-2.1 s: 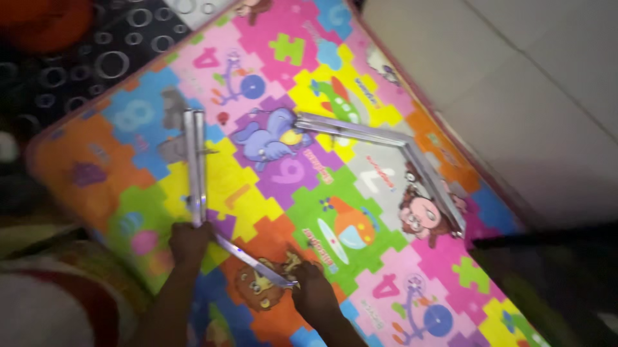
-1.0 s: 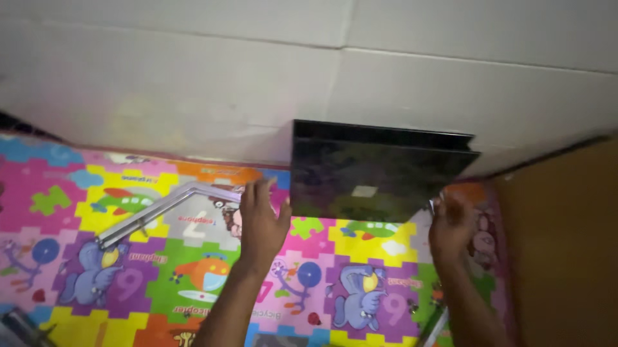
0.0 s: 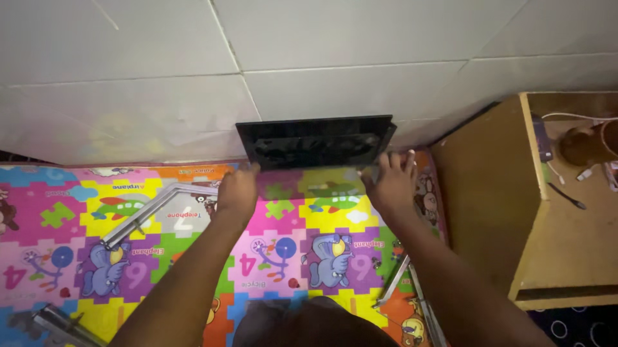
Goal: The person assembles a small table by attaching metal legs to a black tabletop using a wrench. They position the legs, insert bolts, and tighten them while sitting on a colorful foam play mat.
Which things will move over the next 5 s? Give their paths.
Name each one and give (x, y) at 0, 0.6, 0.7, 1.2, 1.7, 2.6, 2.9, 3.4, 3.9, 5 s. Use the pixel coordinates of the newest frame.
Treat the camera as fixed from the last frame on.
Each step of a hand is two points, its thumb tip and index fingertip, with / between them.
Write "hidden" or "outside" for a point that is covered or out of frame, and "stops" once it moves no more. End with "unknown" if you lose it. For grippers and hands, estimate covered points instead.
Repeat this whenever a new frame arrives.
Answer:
large black glass panel with sticker: (314, 181) (320, 191) (320, 186) (319, 189) (328, 207) (326, 216) (326, 215) (326, 212) (323, 214) (324, 201)
small patterned black glass panel: (315, 149) (315, 149) (315, 149) (315, 149) (322, 159) (314, 189) (313, 196) (312, 197) (307, 195) (309, 186)
rectangular black glass panel: (315, 128) (315, 128) (315, 128) (315, 128) (315, 128) (315, 128) (315, 128) (315, 128) (304, 144) (311, 151)
left hand: (248, 182)/(255, 172) (253, 193)/(259, 187) (251, 193)/(257, 187) (274, 195)/(265, 189) (289, 158)/(291, 138) (281, 190)/(289, 187) (281, 200)/(289, 197) (283, 202)/(289, 198) (273, 138)/(270, 118) (277, 141)/(280, 131)
right hand: (362, 174)/(382, 155) (369, 185)/(383, 166) (367, 185)/(382, 165) (327, 190)/(333, 185) (331, 213)/(334, 204) (328, 225)/(327, 207) (325, 220)/(328, 204) (327, 216)/(328, 202) (325, 214)/(326, 203) (323, 196)/(332, 182)

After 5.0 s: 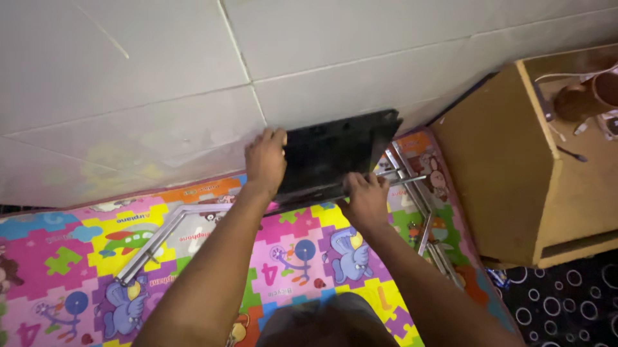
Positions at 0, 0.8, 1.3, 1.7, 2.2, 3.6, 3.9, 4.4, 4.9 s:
large black glass panel with sticker: (326, 200) (325, 196) (325, 199) (331, 210) (335, 212) (325, 190) (321, 174) (315, 168) (306, 163)
rectangular black glass panel: (326, 160) (330, 164) (328, 182) (338, 188) (348, 177) (327, 168) (318, 156) (308, 143) (297, 128)
black glass panel with rounded corners: (394, 125) (394, 125) (394, 125) (333, 139) (336, 133) (325, 167) (319, 156) (312, 145) hidden
left hand: (281, 152)/(283, 140) (281, 176)/(287, 168) (286, 193)/(285, 185) (287, 152)/(280, 137) (289, 140)/(287, 120) (291, 171)/(290, 169) (282, 152)/(287, 154) (290, 139)/(274, 149) (281, 146)/(274, 137)
right hand: (337, 201)/(345, 185) (337, 201)/(351, 154) (336, 202)/(343, 172) (343, 208)/(347, 181) (350, 210)/(352, 184) (333, 192)/(339, 165) (326, 179)/(334, 149) (319, 165)/(328, 136) (314, 156)/(320, 117)

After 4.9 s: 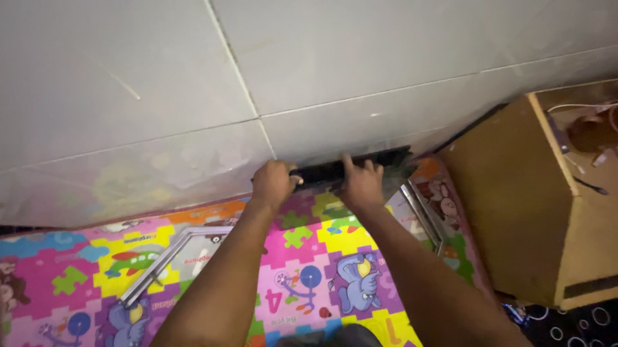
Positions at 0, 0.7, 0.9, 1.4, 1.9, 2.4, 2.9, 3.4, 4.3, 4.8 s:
rectangular black glass panel: (326, 173) (324, 168) (324, 165) (327, 164) (326, 163) (327, 161) stops
left hand: (302, 181)/(295, 172) (297, 170)/(293, 160) (293, 169)/(291, 159) (288, 165)/(290, 161) (295, 166)/(289, 159) (285, 158)/(287, 152) (286, 165)/(287, 161) (290, 168)/(287, 164) (290, 170)/(287, 156) (289, 170)/(289, 156)
right hand: (334, 194)/(342, 156) (329, 191)/(348, 141) (331, 194)/(347, 140) (331, 195)/(350, 144) (333, 195)/(352, 147) (333, 192)/(343, 172) stops

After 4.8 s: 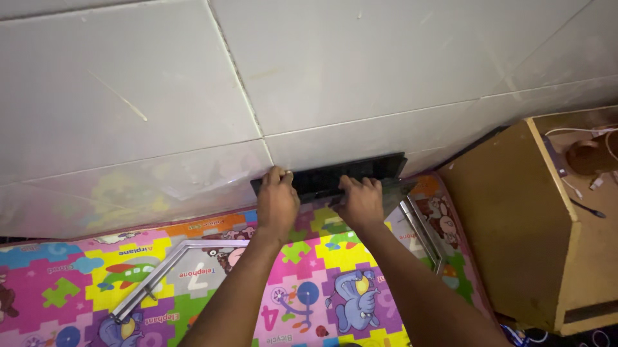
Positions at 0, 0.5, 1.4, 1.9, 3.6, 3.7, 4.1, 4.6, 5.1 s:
large black glass panel with sticker: (321, 213) (322, 214) (323, 214) (323, 213) hidden (325, 204) (335, 205) (359, 201) (359, 201)
rectangular black glass panel: (326, 177) (326, 174) (323, 164) (323, 164) (323, 164) (323, 164) (323, 164) (323, 164) hidden
bent chrome table leg: (432, 249) (432, 249) (432, 249) (432, 249) (432, 249) (432, 249) (432, 249) (442, 247) (444, 246)
right hand: (331, 206)/(342, 187) (333, 208)/(342, 188) (331, 207)/(344, 197) (332, 209)/(345, 199) (334, 186)/(343, 169) (338, 190)/(344, 171) (387, 210)/(399, 194) (448, 318)/(463, 316) (459, 325)/(468, 314)

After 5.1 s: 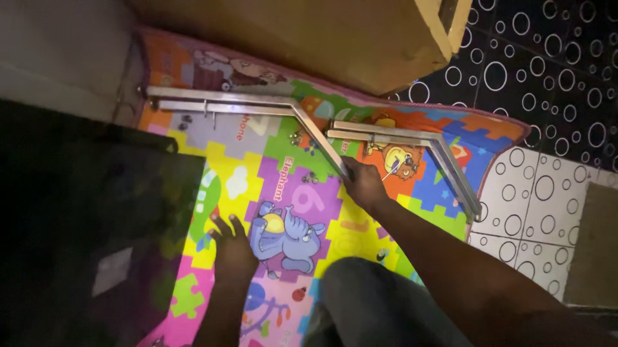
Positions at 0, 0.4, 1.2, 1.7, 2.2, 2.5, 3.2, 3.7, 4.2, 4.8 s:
bunch of bolts and washers: (309, 177) (309, 177) (309, 177) (309, 177) (309, 177) (309, 177) (317, 176) (324, 175) (313, 175) (304, 179)
left hand: (245, 247)/(230, 215) (251, 249)/(232, 215) (247, 239)/(233, 211) (243, 237)/(231, 209) (243, 238)/(231, 210) (246, 233)/(231, 210) (341, 198)/(333, 174) (332, 179)/(328, 172) (320, 170)/(311, 164) (310, 136)/(304, 127)
right hand: (343, 177)/(341, 157) (341, 177)/(339, 160) (347, 194)/(344, 173) (322, 227)/(330, 236) (313, 220)/(320, 229) (302, 213)/(311, 220) (306, 200)/(307, 208) (304, 201)/(303, 207) (305, 203)/(309, 217) (298, 202)/(304, 218)

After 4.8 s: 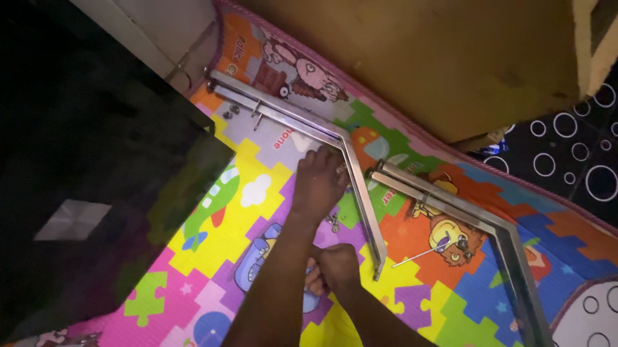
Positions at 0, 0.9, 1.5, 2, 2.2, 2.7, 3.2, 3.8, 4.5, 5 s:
bunch of bolts and washers: (339, 171) (319, 167) (318, 161) (313, 151) stops
small bunch of dark bolts: (231, 112) (231, 112) (231, 112) (231, 112) (231, 112) (218, 102) (228, 99) (267, 134) (272, 135) (279, 138)
left hand: (344, 174)/(341, 161) (327, 166)/(322, 156) (329, 173)/(330, 156) (317, 156)/(313, 143) (289, 145)/(284, 131) (231, 102)/(223, 99) (236, 100)/(234, 95) (279, 140)/(275, 134) (277, 139)/(273, 131) (283, 167)/(278, 150)
right hand: (309, 245)/(310, 266) (306, 242)/(310, 264) (301, 244)/(310, 265) stops

